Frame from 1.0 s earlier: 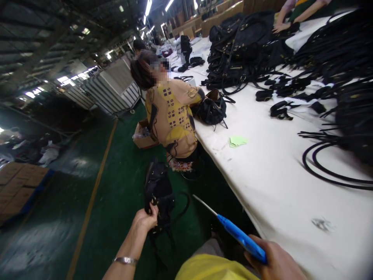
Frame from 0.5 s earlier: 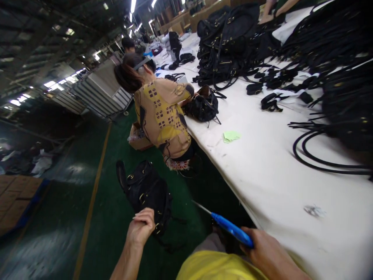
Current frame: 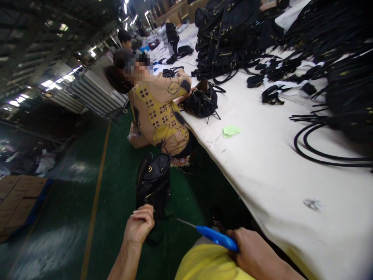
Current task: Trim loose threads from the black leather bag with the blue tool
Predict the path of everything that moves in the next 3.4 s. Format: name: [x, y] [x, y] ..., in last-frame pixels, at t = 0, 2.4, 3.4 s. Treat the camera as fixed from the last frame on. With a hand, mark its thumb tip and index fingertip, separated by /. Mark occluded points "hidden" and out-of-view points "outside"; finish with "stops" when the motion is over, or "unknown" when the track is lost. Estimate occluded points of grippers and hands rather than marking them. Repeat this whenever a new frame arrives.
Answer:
black leather bag: [153, 185] [238, 193] [228, 208]
blue tool with metal tip: [216, 236] outside outside
left hand: [144, 210]/[138, 210] [195, 199]/[187, 200] [203, 200]/[209, 184]
right hand: [241, 243]/[229, 243] [298, 201]/[282, 192] [250, 206]/[264, 221]

